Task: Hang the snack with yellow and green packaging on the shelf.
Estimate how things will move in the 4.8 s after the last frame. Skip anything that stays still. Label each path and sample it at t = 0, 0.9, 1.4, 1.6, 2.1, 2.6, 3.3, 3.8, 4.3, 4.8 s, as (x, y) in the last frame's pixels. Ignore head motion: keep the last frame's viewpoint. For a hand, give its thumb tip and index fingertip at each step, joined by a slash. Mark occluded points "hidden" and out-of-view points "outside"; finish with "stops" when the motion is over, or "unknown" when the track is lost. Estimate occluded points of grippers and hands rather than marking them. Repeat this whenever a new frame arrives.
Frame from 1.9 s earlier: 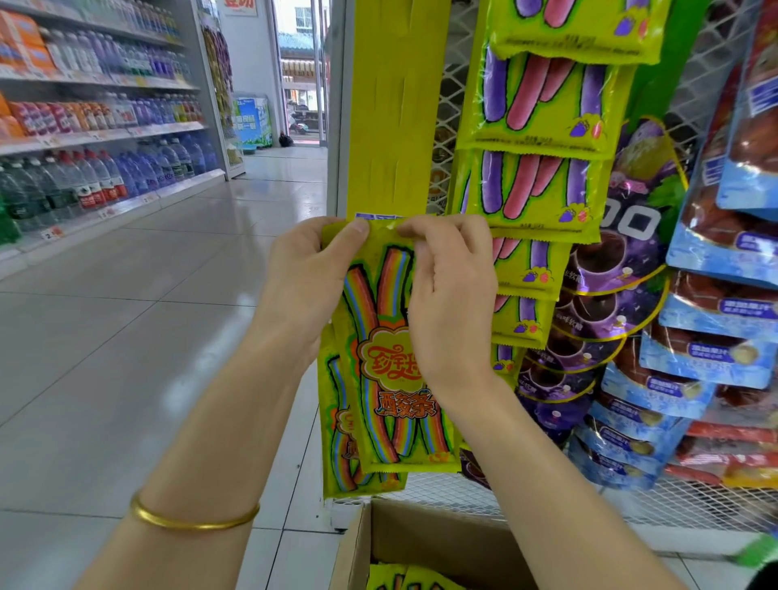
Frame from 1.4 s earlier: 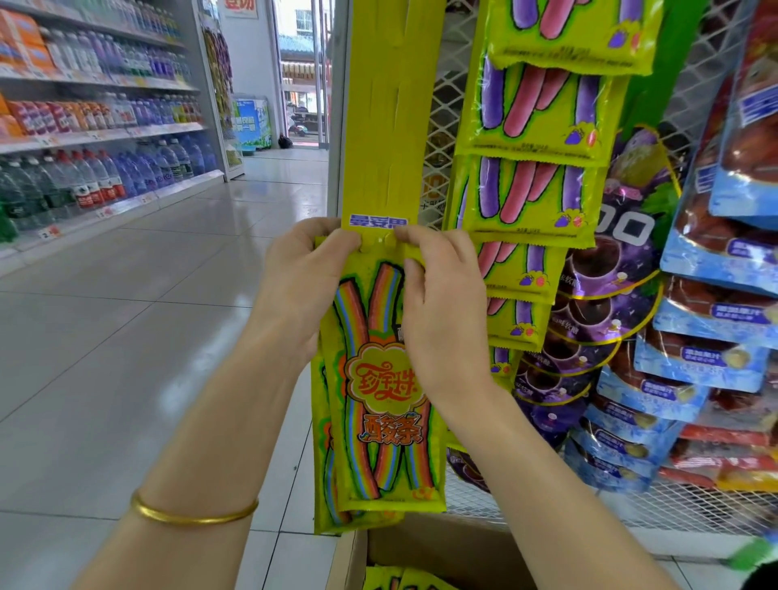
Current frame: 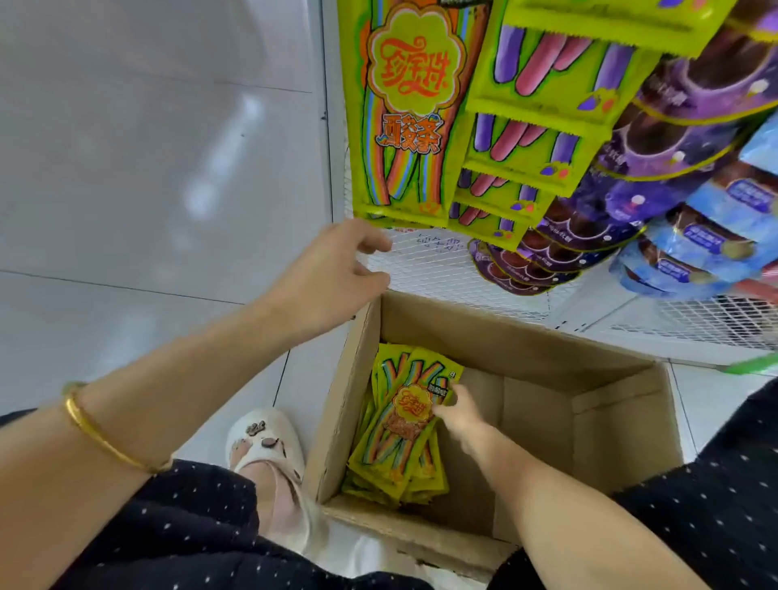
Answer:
yellow-green rainbow candy packet: (406, 416) (428, 323) (445, 178) (461, 121) (423, 83) (413, 88) (383, 118) (399, 81) stops
left hand: (386, 266)/(396, 239) (430, 290)/(412, 268) outside outside unknown
right hand: (433, 406)/(448, 386) (467, 320)/(460, 298) outside unknown

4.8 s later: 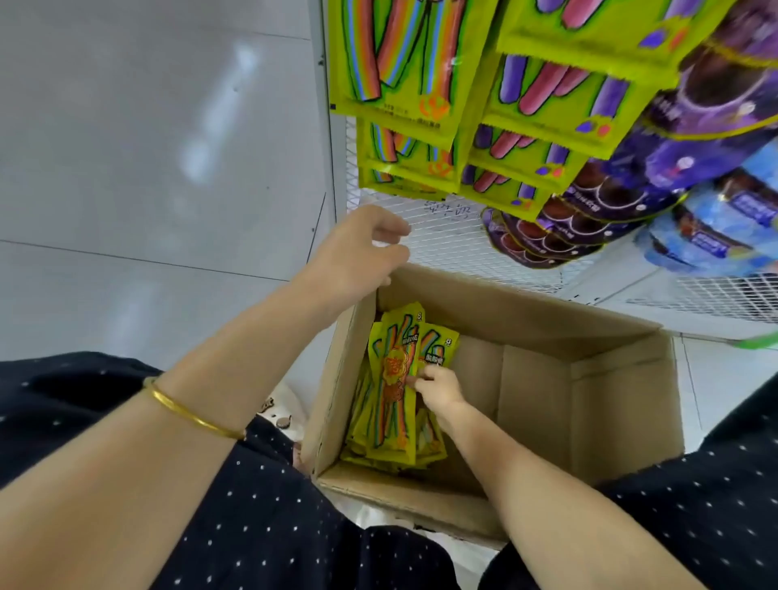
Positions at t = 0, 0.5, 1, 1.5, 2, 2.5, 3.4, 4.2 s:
yellow-green rainbow candy packet: (397, 377) (645, 470) hidden hidden hidden hidden hidden hidden
yellow-green rainbow candy packet: hidden (419, 438) (419, 438) hidden hidden hidden hidden (399, 388)
left hand: (402, 243)/(412, 223) (432, 245)/(434, 234) unknown
right hand: (408, 376)/(409, 376) (495, 321)/(505, 317) unknown

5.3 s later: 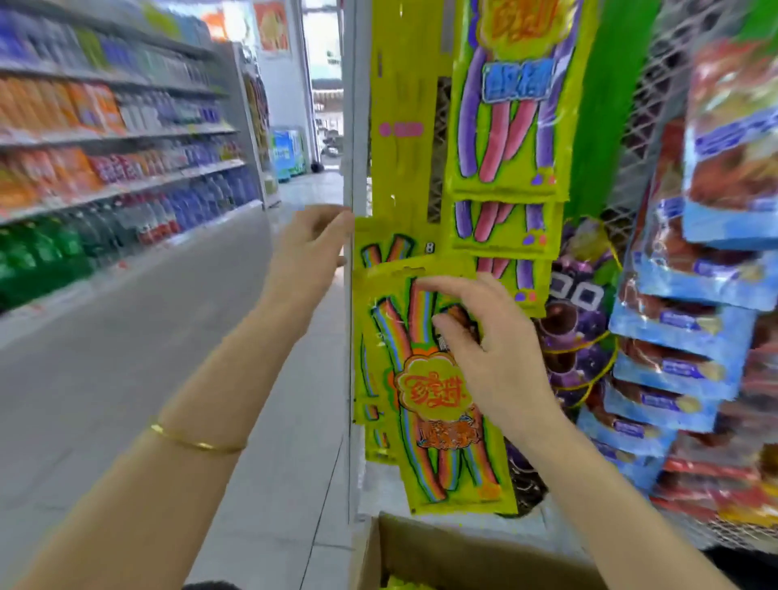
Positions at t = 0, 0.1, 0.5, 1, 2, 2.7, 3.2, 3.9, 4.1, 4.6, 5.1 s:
yellow-green rainbow candy packet: (434, 387) (434, 349) (404, 279) (404, 279) (408, 276) (392, 295) stops
yellow-green rainbow candy packet: hidden hidden hidden hidden hidden hidden hidden outside outside (445, 521) (457, 310)
left hand: (349, 211)/(357, 214) (359, 164)/(365, 163) (396, 121)/(393, 151) (388, 136)/(395, 150) (380, 136)/(397, 140) (378, 172)/(391, 166) (363, 260)/(329, 213) (387, 497)/(397, 484) (384, 497)/(394, 485) (406, 475)/(397, 477) (367, 116)/(359, 115)
right hand: (439, 321)/(413, 286) (438, 272)/(413, 232) (423, 193)/(413, 132) (423, 182)/(416, 121) (427, 170)/(416, 107) (420, 218)/(416, 158) (425, 357)/(406, 313) outside outside (452, 488)/(457, 476) (485, 214)/(449, 178)

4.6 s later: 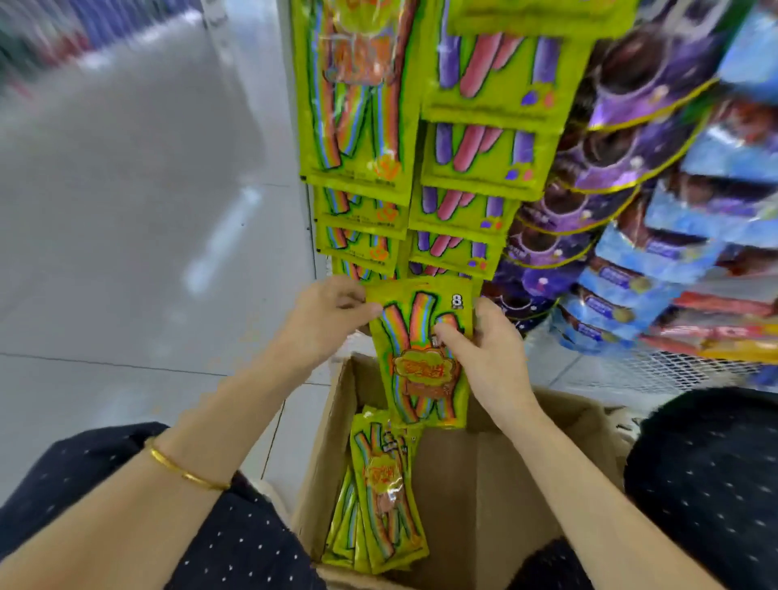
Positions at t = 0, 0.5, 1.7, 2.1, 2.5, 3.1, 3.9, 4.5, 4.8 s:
yellow-green rainbow candy packet: (422, 355) (432, 142) (391, 34) (373, 29) (371, 63) (361, 37) stops
yellow-green rainbow candy packet: (387, 489) hidden hidden hidden hidden hidden (388, 485) (392, 444) (402, 380)
left hand: (378, 308)/(367, 310) outside outside outside outside outside (360, 365)/(373, 357) (351, 368)/(339, 343) (383, 352)/(379, 341)
right hand: (433, 322)/(440, 308) outside outside outside outside (402, 87)/outside (379, 481)/(399, 470) (392, 443)/(389, 439) (413, 377)/(415, 359)

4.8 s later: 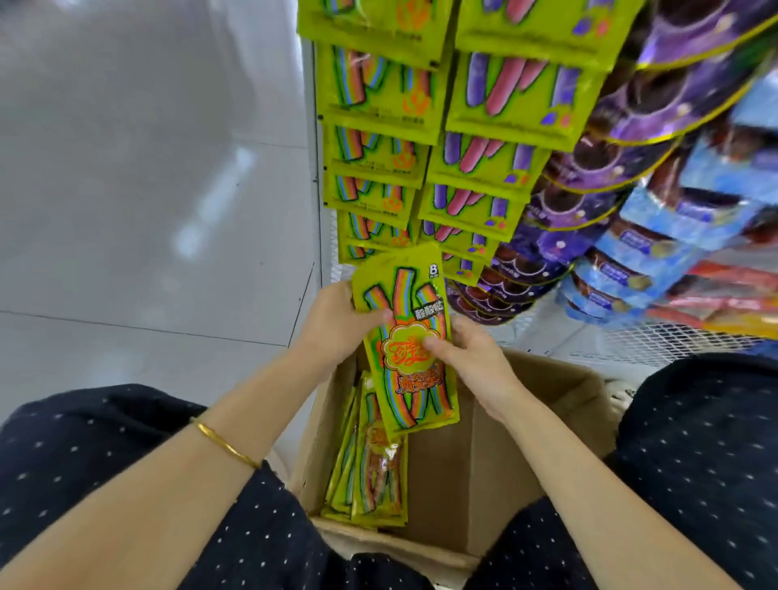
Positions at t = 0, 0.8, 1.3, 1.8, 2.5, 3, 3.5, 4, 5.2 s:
yellow-green rainbow candy packet: (382, 462) hidden hidden hidden hidden hidden hidden hidden (386, 398)

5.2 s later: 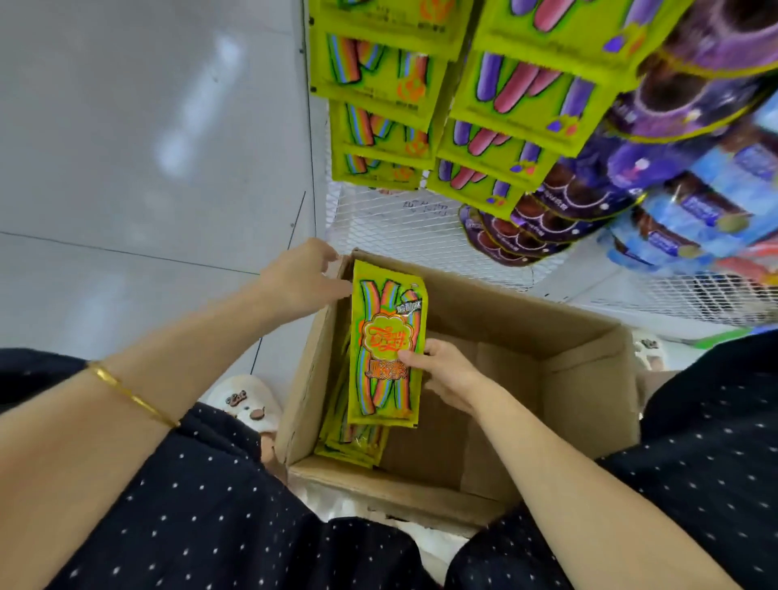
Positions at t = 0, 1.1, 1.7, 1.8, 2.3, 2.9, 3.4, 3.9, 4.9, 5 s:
yellow-green rainbow candy packet: hidden hidden hidden hidden hidden hidden hidden (386, 408) (377, 382) (377, 382)

